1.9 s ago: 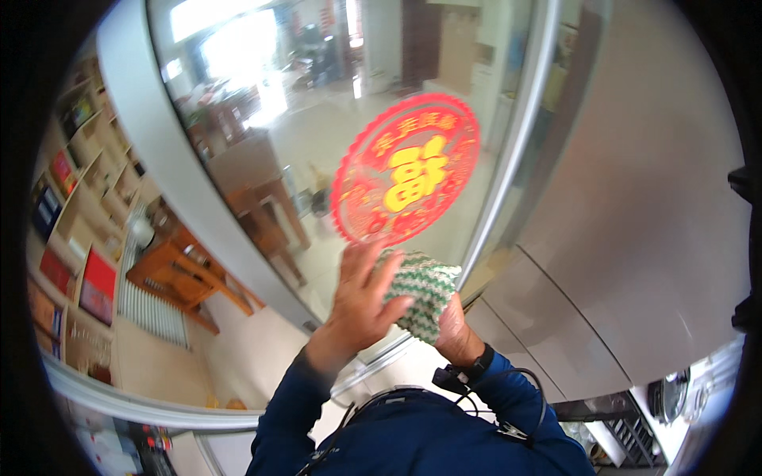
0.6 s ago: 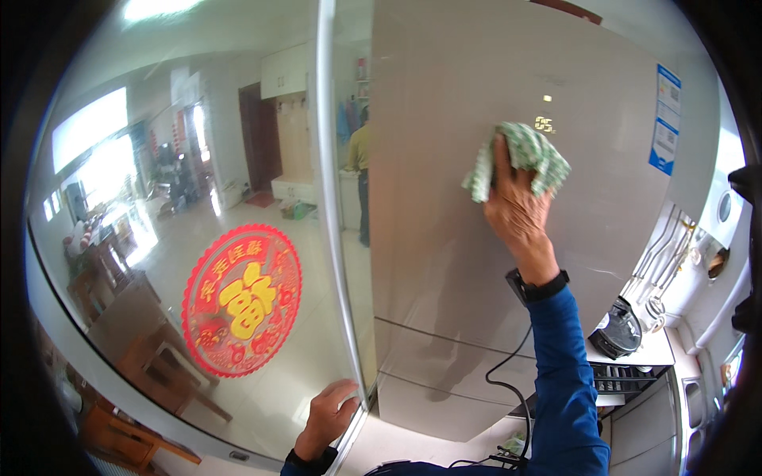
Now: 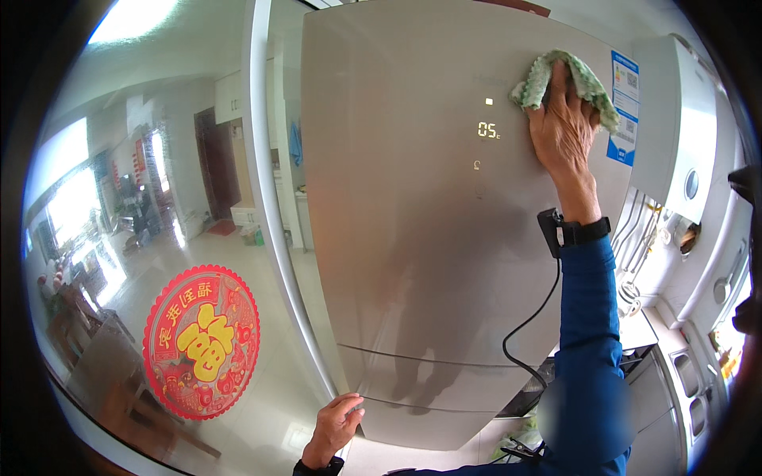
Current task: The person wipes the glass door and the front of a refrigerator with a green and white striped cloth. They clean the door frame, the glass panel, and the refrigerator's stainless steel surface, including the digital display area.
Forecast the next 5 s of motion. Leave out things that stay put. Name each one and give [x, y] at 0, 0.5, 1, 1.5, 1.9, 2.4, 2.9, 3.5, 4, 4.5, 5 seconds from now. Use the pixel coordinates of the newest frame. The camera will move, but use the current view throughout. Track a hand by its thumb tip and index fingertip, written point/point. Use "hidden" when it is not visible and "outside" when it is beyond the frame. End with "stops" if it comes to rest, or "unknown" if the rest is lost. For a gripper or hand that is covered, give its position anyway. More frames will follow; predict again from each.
green and white striped cloth: [567, 86] [393, 45] [462, 4] [370, 8] [503, 9] [629, 103] [565, 197] [549, 223] [610, 178] [624, 172] [582, 208]
left hand: [362, 410]/[361, 399] [356, 407]/[356, 395] [349, 403]/[348, 393] [348, 408]/[347, 397] [355, 408]/[355, 397] [363, 412]/[364, 402] [374, 418]/[376, 408] [365, 428]/[367, 415] [361, 429]/[361, 418] stops
right hand: [528, 94]/[558, 57] [364, 79]/[369, 32] [418, 22]/outside [338, 33]/[349, 0] [477, 29]/outside [597, 95]/[622, 76] [536, 208]/[553, 170] [515, 241]/[537, 203] [580, 192]/[605, 165] [595, 178]/[602, 166] [547, 216]/[553, 193]

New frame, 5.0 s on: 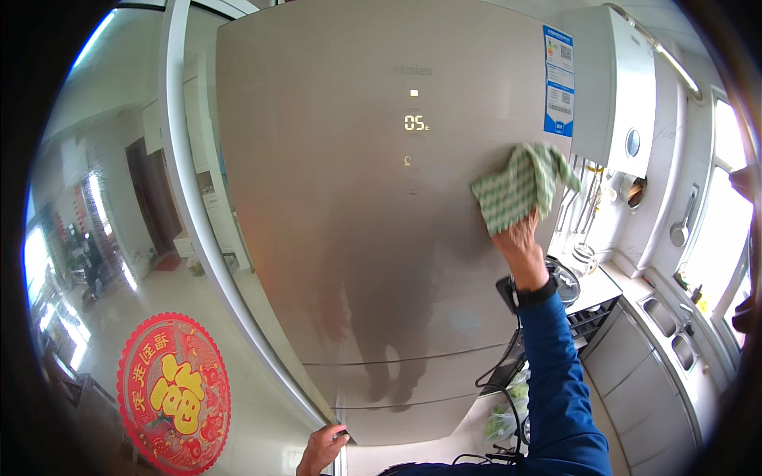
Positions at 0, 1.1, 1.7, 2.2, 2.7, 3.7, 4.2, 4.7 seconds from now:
green and white striped cloth: [524, 184] [318, 172] [559, 188] [365, 150] [318, 257] [283, 195] [356, 269] [518, 166]
left hand: [348, 438]/[344, 427] [329, 454]/[325, 443] [333, 452]/[328, 441] [338, 449]/[333, 437] [333, 452]/[330, 441] [336, 454]/[332, 444] [336, 453]/[333, 443] [349, 453]/[344, 443]
right hand: [488, 198]/[491, 174] [297, 197]/[294, 164] [538, 176]/[540, 165] [337, 183]/[337, 157] [295, 274]/[288, 247] [277, 241]/[270, 207] [345, 295]/[343, 272] [501, 168]/[505, 150]

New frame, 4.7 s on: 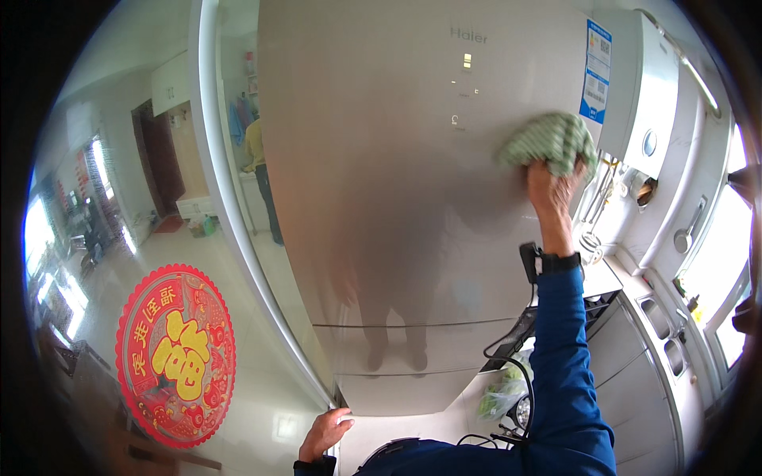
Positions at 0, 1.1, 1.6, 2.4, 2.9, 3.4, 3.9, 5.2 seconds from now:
green and white striped cloth: [551, 143] [487, 208] [477, 295] [503, 300] [544, 240] [529, 265] [541, 224] [519, 267]
left hand: [352, 422]/[346, 411] [355, 424]/[349, 413] [363, 424]/[357, 415] [363, 427]/[357, 417] [365, 428]/[360, 418] [369, 425]/[364, 413] [382, 420]/[375, 409] [394, 430]/[387, 421]
right hand: [535, 142]/[540, 126] [471, 223]/[473, 195] [464, 301]/[462, 283] [483, 298]/[487, 285] [514, 244]/[520, 228] [500, 279]/[507, 262] [546, 229]/[538, 211] [514, 250]/[516, 240]

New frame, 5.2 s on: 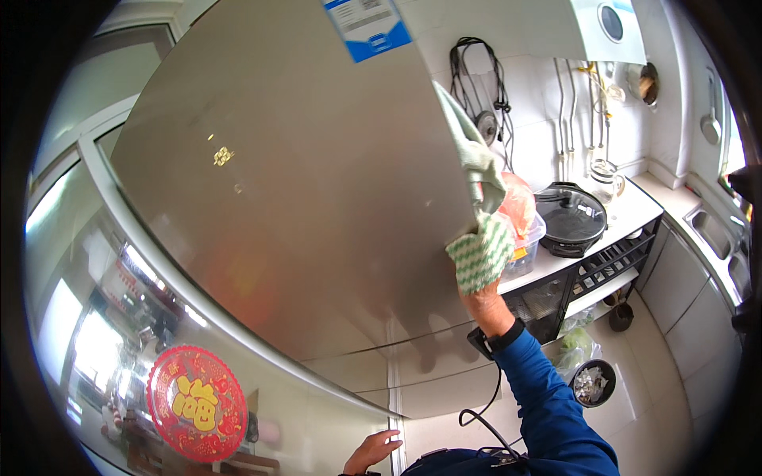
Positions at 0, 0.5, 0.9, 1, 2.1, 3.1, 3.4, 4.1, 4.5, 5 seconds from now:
green and white striped cloth: [481, 252] [441, 151] [474, 251] [472, 224] [480, 170] [497, 319] [501, 279] [465, 262] [337, 305] [250, 296]
left hand: [400, 441]/[398, 432] [392, 435]/[388, 426] [394, 437]/[389, 428] [399, 434]/[396, 424] [396, 437]/[393, 428] [383, 450]/[382, 441] [384, 444]/[382, 435] [385, 445]/[382, 436] [382, 454]/[378, 447] [378, 454]/[375, 449]
right hand: [465, 236]/[469, 221] [447, 148]/[448, 127] [466, 233]/[473, 219] [468, 205]/[470, 192] [472, 174]/[465, 155] [485, 312]/[484, 305] [486, 284]/[483, 274] [428, 277]/[427, 258] [328, 317]/[316, 302] [258, 317]/[253, 305]

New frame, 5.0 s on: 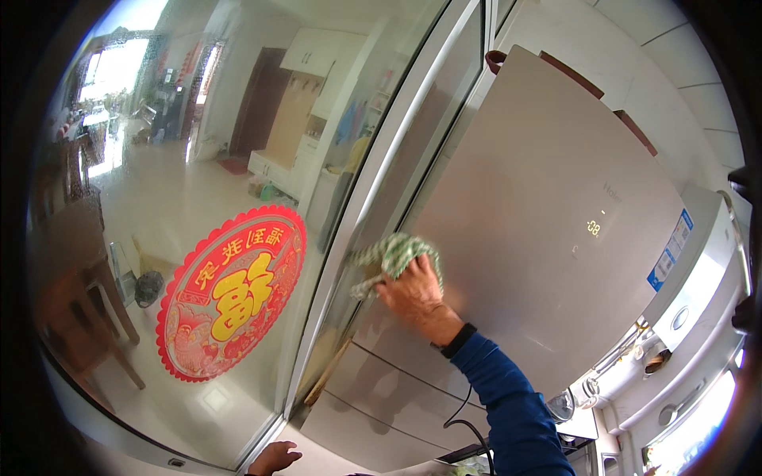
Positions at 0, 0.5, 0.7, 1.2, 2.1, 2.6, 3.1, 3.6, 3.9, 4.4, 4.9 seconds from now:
green and white striped cloth: [396, 259] [488, 82] [470, 124] [369, 315] [466, 396] [414, 376] [405, 368] [399, 366] [466, 389] [460, 397] [494, 396]
left hand: [300, 456]/[293, 447] [290, 449]/[284, 441] [290, 448]/[284, 440] [281, 453]/[276, 447] [304, 461]/[299, 452] [317, 455]/[313, 446] [302, 462]/[298, 453] [302, 467]/[296, 458] [308, 462]/[303, 452] [312, 460]/[308, 451] [312, 459]/[308, 447]
right hand: [384, 283]/[386, 267] [475, 95]/[483, 95] [452, 136]/[464, 132] [362, 327]/[362, 317] [455, 405]/[458, 388] [415, 391]/[416, 377] [406, 387]/[407, 375] [394, 387]/[396, 374] [443, 395]/[455, 378] [443, 400]/[456, 383] [468, 395]/[500, 385]

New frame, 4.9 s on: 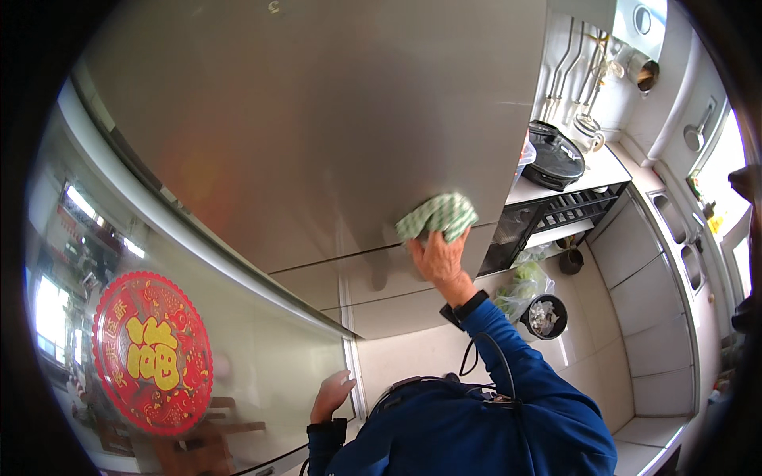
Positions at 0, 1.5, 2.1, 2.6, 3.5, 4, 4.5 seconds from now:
green and white striped cloth: [438, 218] [420, 107] [377, 244] [274, 268] [284, 247] [466, 205] [498, 182]
left hand: [354, 381]/[348, 371] [356, 387]/[349, 378] [353, 389]/[348, 382] [347, 413]/[340, 407] [348, 400]/[342, 393] [344, 386]/[339, 378] [396, 381]/[388, 374]
right hand: [408, 236]/[433, 201] [387, 155]/[392, 118] [376, 261]/[362, 249] [289, 278]/[274, 271] [294, 269]/[281, 254] [444, 220]/[456, 192] [495, 192]/[501, 171]

